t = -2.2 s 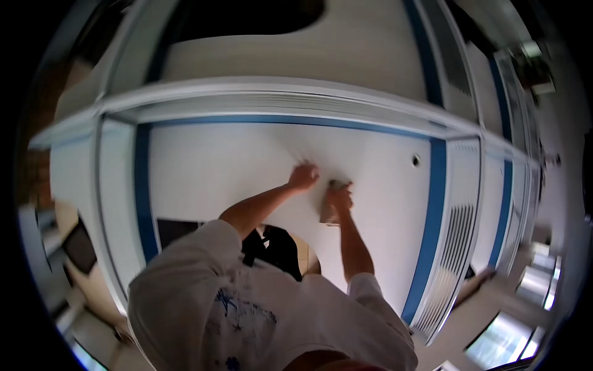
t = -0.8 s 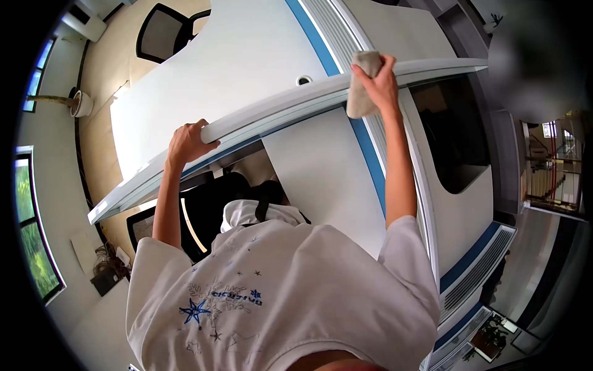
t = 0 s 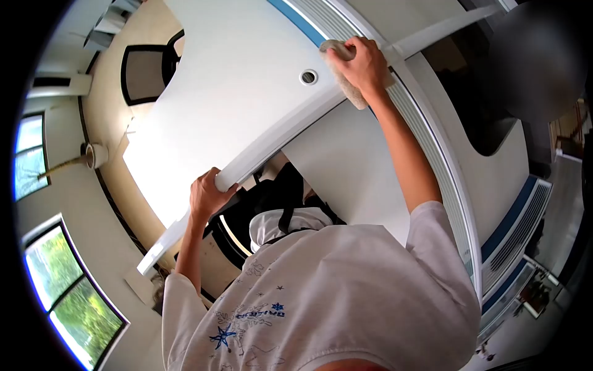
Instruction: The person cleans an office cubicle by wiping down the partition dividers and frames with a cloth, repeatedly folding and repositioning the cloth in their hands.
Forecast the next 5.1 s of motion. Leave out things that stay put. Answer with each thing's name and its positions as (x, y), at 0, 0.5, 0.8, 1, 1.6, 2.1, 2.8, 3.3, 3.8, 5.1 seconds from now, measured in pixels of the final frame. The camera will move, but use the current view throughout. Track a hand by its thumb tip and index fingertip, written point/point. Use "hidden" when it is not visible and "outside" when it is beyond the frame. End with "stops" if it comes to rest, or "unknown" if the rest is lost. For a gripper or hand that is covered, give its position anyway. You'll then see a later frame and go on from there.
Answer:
beige folded cleaning cloth: (347, 74) (346, 70) (347, 71) (335, 75) (280, 130) (290, 128) (344, 85) (352, 80) (303, 117) (259, 154)
left hand: (233, 186)/(221, 178) (235, 186)/(220, 183) (237, 187)/(220, 184) (236, 188)/(220, 183) (277, 83)/(281, 81) (300, 101)/(294, 93) (354, 57)/(342, 62) (355, 49)/(344, 52) (309, 80)/(314, 93) (256, 120)/(272, 130)
right hand: (332, 50)/(349, 50) (357, 46)/(363, 51) (361, 49)/(364, 57) (345, 58)/(350, 66) (300, 132)/(339, 132) (313, 125)/(314, 128) (372, 69)/(370, 80) (379, 72)/(376, 85) (330, 104)/(326, 107) (274, 145)/(280, 145)

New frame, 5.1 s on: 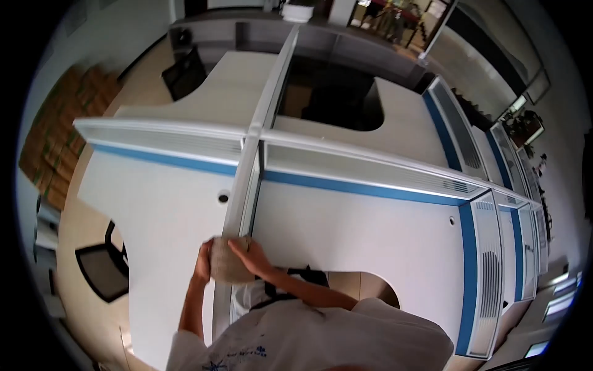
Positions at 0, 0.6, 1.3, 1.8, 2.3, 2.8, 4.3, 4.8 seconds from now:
beige folded cleaning cloth: (228, 261) (230, 265) (236, 229) (235, 224) (233, 231) (237, 233) (232, 223) (234, 225)
left hand: (208, 239)/(224, 241) (213, 241)/(221, 244) (217, 206)/(225, 209) (219, 198)/(228, 206) (218, 203)/(226, 208) (218, 207)/(229, 212) (222, 189)/(227, 199) (217, 195)/(220, 202)
right hand: (230, 242)/(237, 245) (232, 246)/(237, 249) (244, 212)/(245, 216) (241, 203)/(245, 208) (241, 211)/(245, 216) (246, 216)/(247, 221) (253, 200)/(246, 209) (250, 201)/(244, 209)

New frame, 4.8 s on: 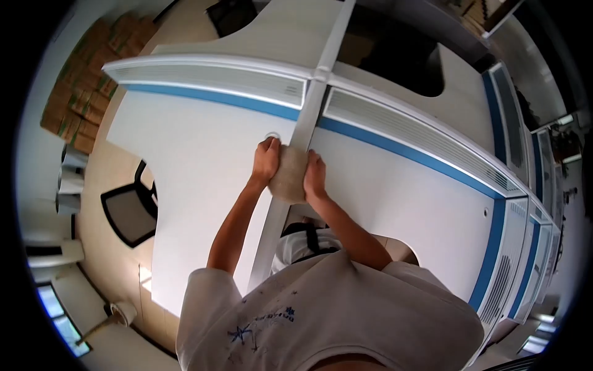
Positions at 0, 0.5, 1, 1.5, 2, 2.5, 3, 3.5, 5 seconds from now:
beige folded cleaning cloth: (290, 173) (291, 178) (289, 172) (288, 173) (289, 173) (290, 171) (287, 172) (290, 163) (281, 198)
left hand: (276, 139)/(277, 147) (273, 146)/(278, 155) (271, 142)/(276, 153) (273, 138)/(277, 149) (275, 139)/(278, 149) (276, 137)/(279, 146) (276, 139)/(280, 150) (276, 131)/(279, 143) (269, 163)/(270, 175)
right hand: (311, 150)/(301, 156) (312, 156)/(304, 165) (312, 150)/(310, 156) (314, 151)/(310, 158) (314, 146)/(312, 155) (314, 144)/(311, 154) (312, 150)/(308, 157) (316, 141)/(315, 148) (303, 175)/(299, 183)

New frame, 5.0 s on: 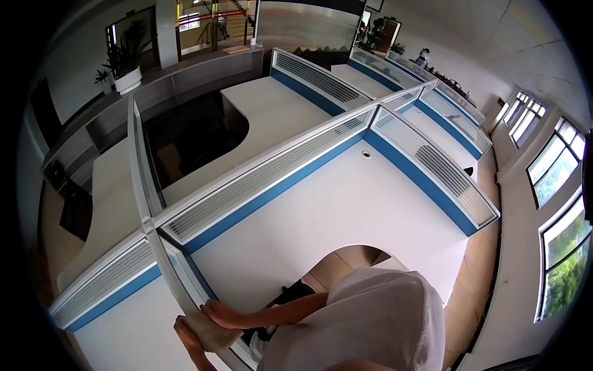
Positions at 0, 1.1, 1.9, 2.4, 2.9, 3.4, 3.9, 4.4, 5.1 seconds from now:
beige folded cleaning cloth: (210, 330) (204, 327) (202, 320) (181, 292) (187, 293) (179, 286) (194, 298) (175, 273) (175, 265)
left hand: (179, 317)/(189, 323) (176, 311)/(183, 316) (173, 313)/(182, 309) (159, 284)/(163, 280) (165, 270)/(164, 274) (159, 265)/(157, 263) (169, 274)/(159, 272) (155, 250)/(153, 249) (163, 249)/(149, 252)
right hand: (201, 306)/(208, 310) (197, 300)/(198, 301) (190, 303)/(200, 295) (167, 275)/(179, 265) (171, 277)/(184, 267) (163, 266)/(175, 260) (180, 279)/(193, 277) (163, 252)/(176, 250) (166, 248)/(181, 245)

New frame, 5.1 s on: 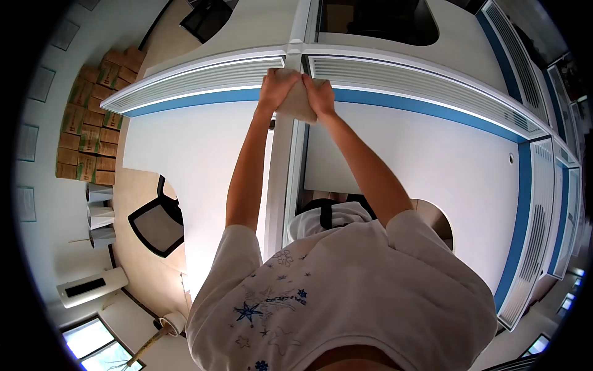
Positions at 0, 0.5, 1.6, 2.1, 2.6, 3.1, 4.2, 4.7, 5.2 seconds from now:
beige folded cleaning cloth: (297, 97) (296, 104) (289, 135) (292, 91) (297, 82) (285, 172) (291, 151) (291, 150) (277, 165)
left hand: (298, 76)/(278, 71) (291, 78)/(278, 82) (283, 108)/(279, 113) (287, 65)/(284, 73) (290, 58)/(278, 68) (277, 147)/(266, 144) (284, 126)/(269, 124) (266, 137)/(268, 139) (269, 181)/(268, 172)
right hand: (302, 76)/(318, 84) (293, 89)/(310, 84) (288, 119)/(294, 121) (292, 70)/(299, 78) (295, 64)/(305, 71) (286, 156)/(291, 154) (292, 138)/(299, 134) (302, 149)/(304, 141) (297, 169)/(289, 154)

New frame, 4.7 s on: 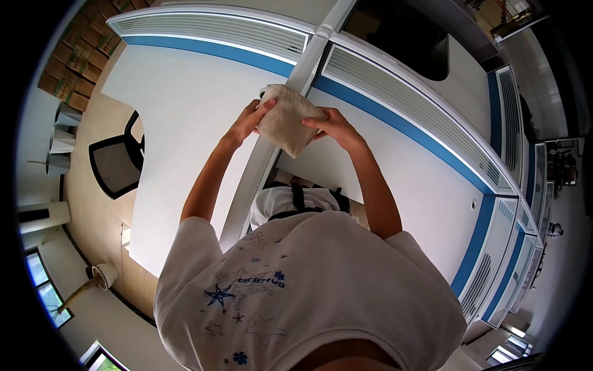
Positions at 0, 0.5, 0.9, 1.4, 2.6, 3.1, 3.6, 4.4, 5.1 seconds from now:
beige folded cleaning cloth: (289, 121) (275, 129) (273, 83) (276, 131) (277, 79) (256, 152) (272, 125) (291, 89) (264, 139)
left hand: (272, 98)/(268, 104) (264, 141)/(259, 134) (264, 115)/(261, 86) (256, 159)/(259, 148) (270, 102)/(269, 98) (241, 168)/(238, 163) (251, 138)/(253, 125) (277, 109)/(276, 101) (251, 160)/(251, 149)
right hand: (303, 122)/(304, 117) (295, 138)/(287, 123) (282, 122)/(285, 100) (274, 161)/(283, 140) (282, 105)/(294, 93) (271, 176)/(278, 162) (278, 151)/(283, 138) (289, 114)/(303, 102) (267, 167)/(276, 151)

